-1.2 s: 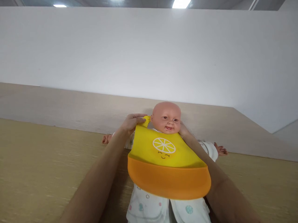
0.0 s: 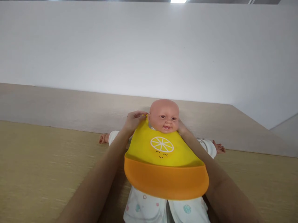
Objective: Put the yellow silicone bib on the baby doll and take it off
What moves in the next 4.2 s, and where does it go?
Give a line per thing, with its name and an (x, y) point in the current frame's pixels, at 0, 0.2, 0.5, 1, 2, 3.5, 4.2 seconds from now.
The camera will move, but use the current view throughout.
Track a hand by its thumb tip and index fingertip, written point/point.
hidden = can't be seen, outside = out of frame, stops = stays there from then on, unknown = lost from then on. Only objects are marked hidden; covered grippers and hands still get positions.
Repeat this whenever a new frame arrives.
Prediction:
yellow silicone bib with orange pocket: (165, 160) (165, 159) (163, 159) (162, 158) (162, 157) (161, 151) (161, 143)
left hand: (148, 117)/(147, 115) (149, 118)/(150, 117) (149, 118)/(150, 115) (147, 119)/(150, 117) (146, 119)/(149, 117) (147, 137)/(147, 133) (127, 139)/(131, 133)
right hand: (167, 118)/(167, 119) (167, 118)/(166, 119) (172, 117)/(167, 115) (171, 120)/(167, 116) (169, 121)/(166, 119) (182, 141)/(178, 134) (196, 140)/(190, 135)

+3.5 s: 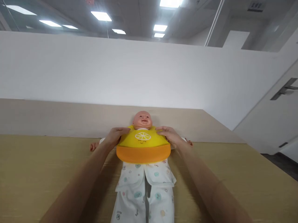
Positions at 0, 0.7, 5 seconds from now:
left hand: (131, 132)/(132, 131) (116, 136)/(119, 132) (124, 130)/(125, 128)
right hand: (157, 134)/(155, 130) (168, 133)/(165, 131) (180, 145)/(178, 143)

